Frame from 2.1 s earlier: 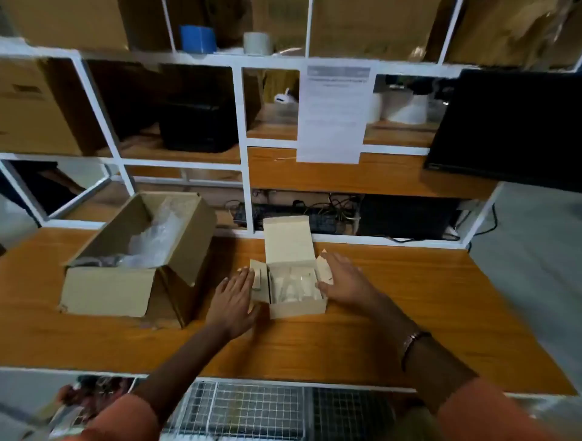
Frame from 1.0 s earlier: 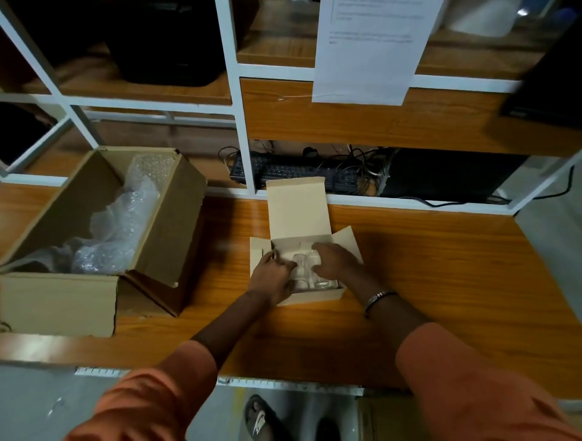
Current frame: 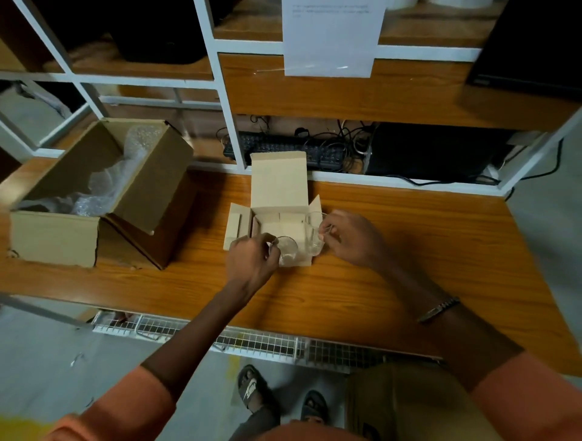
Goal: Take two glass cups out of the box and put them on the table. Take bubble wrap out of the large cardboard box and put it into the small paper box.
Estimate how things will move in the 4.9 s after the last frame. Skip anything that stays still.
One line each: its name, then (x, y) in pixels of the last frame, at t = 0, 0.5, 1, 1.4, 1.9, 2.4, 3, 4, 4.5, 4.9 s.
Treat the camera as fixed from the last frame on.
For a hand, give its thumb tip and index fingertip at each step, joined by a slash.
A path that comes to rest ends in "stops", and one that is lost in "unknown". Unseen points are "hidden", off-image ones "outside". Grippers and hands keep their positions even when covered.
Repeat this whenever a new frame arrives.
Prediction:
clear glass cup: (286, 250) (293, 283) stops
clear glass cup: (316, 236) (339, 270) (340, 270) (343, 275) stops
bubble wrap sheet: (102, 186) (102, 186) (102, 186) (102, 186) (117, 173) (126, 170) (167, 114) (284, 220) (275, 222) (282, 227)
left hand: (278, 241)/(275, 239) (289, 275)/(282, 274) (277, 259)/(270, 256) (189, 206)/(189, 200) (108, 171)/(88, 150) (103, 156)/(105, 157) (121, 97)/(121, 100) (224, 217)/(226, 220) (230, 214)/(224, 200) (268, 243)/(267, 219)
right hand: (323, 236)/(320, 232) (350, 280)/(343, 278) (324, 265)/(330, 259) (216, 210)/(218, 211) (112, 147)/(124, 137) (120, 169)/(124, 135) (161, 85)/(171, 88) (283, 184)/(294, 171) (281, 241)/(283, 221) (283, 246)/(284, 219)

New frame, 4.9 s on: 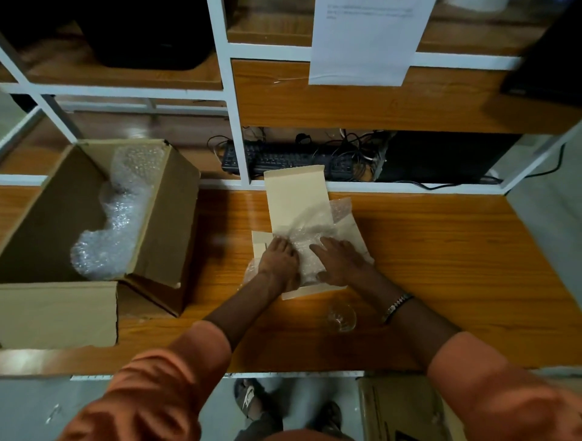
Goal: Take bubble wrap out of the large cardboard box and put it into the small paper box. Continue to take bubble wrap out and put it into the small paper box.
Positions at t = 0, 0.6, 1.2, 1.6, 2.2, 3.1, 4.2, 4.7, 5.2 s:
bubble wrap sheet: (307, 250) (310, 258) (307, 258) (306, 259) (320, 260) (312, 265) stops
left hand: (300, 272)/(292, 244) (291, 269)/(286, 258) (275, 257)/(256, 238) (276, 259)/(258, 242) (316, 260)/(314, 249) (301, 267)/(302, 247) (297, 281)/(280, 259) (294, 270)/(284, 261) (260, 219)/(251, 203)
right hand: (317, 274)/(312, 243) (319, 265)/(315, 251) (339, 243)/(331, 217) (322, 241)/(320, 238) (343, 246)/(346, 240) (329, 264)/(316, 256) (329, 270)/(310, 249) (326, 266)/(310, 249) (291, 235)/(274, 219)

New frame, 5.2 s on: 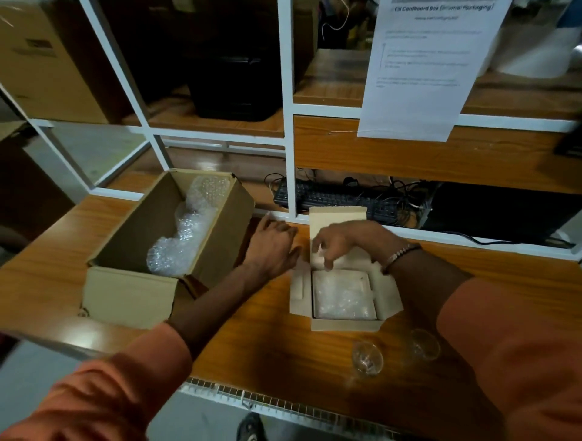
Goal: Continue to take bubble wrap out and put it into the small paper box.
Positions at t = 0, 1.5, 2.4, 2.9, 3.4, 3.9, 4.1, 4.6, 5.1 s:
long bubble wrap sheet: (204, 200) (245, 158) (326, 260) (302, 271) (338, 252) (338, 279) (332, 285) (345, 295) (345, 297)
left hand: (301, 247)/(295, 232) (209, 160)/(214, 166) (313, 241)/(323, 252) (315, 243)/(319, 256) (283, 234)/(284, 242) (310, 260)/(310, 264) (309, 264)/(308, 264) (335, 302)/(335, 287) (333, 306)/(336, 287)
right hand: (327, 266)/(314, 250) (266, 132)/(262, 131) (365, 274)/(364, 265) (338, 277)/(334, 266) (389, 217)/(389, 223) (363, 265)/(372, 249) (353, 295)/(354, 281) (356, 306)/(347, 288) (351, 309)/(352, 297)

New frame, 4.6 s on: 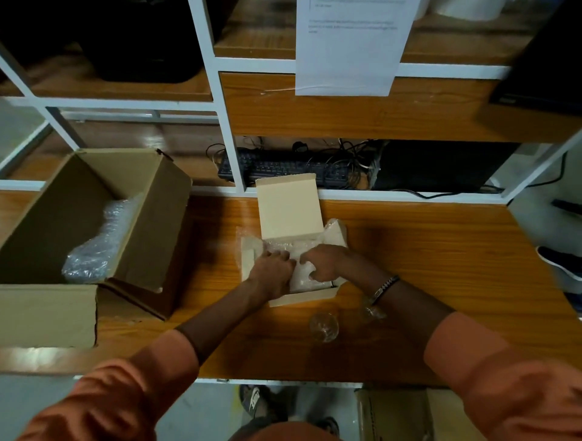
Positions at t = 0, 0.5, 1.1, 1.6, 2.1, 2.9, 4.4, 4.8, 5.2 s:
long bubble wrap sheet: (300, 266) (301, 267) (298, 270) (295, 271) (306, 269) (320, 259) (296, 263) (295, 266) (294, 268)
left hand: (289, 276)/(289, 261) (288, 280)/(291, 260) (284, 280)/(284, 258) (275, 278)/(276, 259) (292, 267)/(293, 256) (317, 276)/(317, 256) (280, 255)/(276, 238) (288, 278)/(282, 247) (286, 284)/(278, 251)
right hand: (311, 277)/(301, 259) (307, 280)/(307, 268) (316, 274)/(295, 254) (309, 270)/(299, 257) (313, 245)/(309, 234) (350, 240)/(349, 247) (310, 263)/(298, 248) (318, 277)/(298, 253) (316, 284)/(295, 257)

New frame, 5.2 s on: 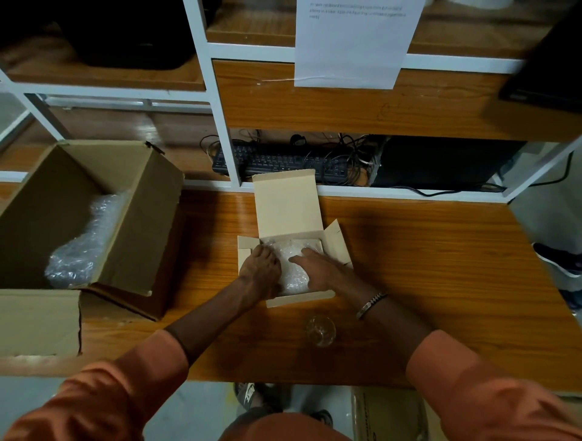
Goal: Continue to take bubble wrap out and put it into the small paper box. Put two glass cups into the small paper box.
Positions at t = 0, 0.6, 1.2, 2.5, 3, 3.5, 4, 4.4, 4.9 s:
clear glass cup: (320, 332) (320, 332) (320, 332) (320, 332) (320, 332) (320, 329) (310, 318) (283, 258) (284, 262)
clear glass cup: (370, 310) (370, 310) (370, 310) (370, 310) (370, 310) (369, 304) (368, 295) (334, 250) (312, 259)
left hand: (282, 285)/(274, 250) (275, 283)/(272, 253) (275, 281)/(277, 261) (283, 276)/(271, 261) (295, 273)/(289, 260) (339, 346)/(316, 303) (331, 336)/(307, 300) (295, 273)/(275, 245) (296, 283)/(281, 260)
right hand: (313, 285)/(292, 257) (323, 270)/(309, 259) (321, 270)/(304, 261) (317, 266)/(302, 254) (314, 271)/(304, 253) (365, 310)/(370, 286) (369, 328)/(372, 293) (328, 273)/(335, 233) (302, 264)/(317, 239)

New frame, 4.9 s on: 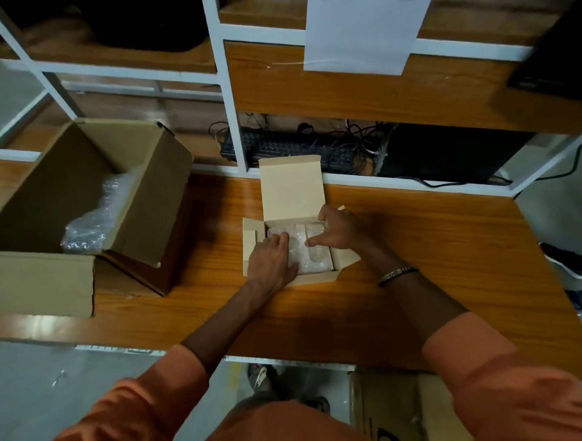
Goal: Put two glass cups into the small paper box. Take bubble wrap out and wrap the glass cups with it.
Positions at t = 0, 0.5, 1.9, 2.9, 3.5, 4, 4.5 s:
bubble wrap sheet: (98, 218) (98, 218) (98, 218) hidden (95, 210) (61, 166) (172, 114)
left hand: (299, 264)/(285, 241) (296, 265)/(288, 241) (291, 267)/(290, 232) (142, 194)/(137, 180) (89, 222)/(88, 207) (55, 167)/(60, 160) (148, 119)/(139, 108)
right hand: (305, 245)/(321, 222) (296, 247)/(315, 230) (310, 269)/(309, 224) (185, 190)/(174, 161) (134, 206)/(152, 191) (72, 122)/(57, 103) (210, 81)/(195, 59)

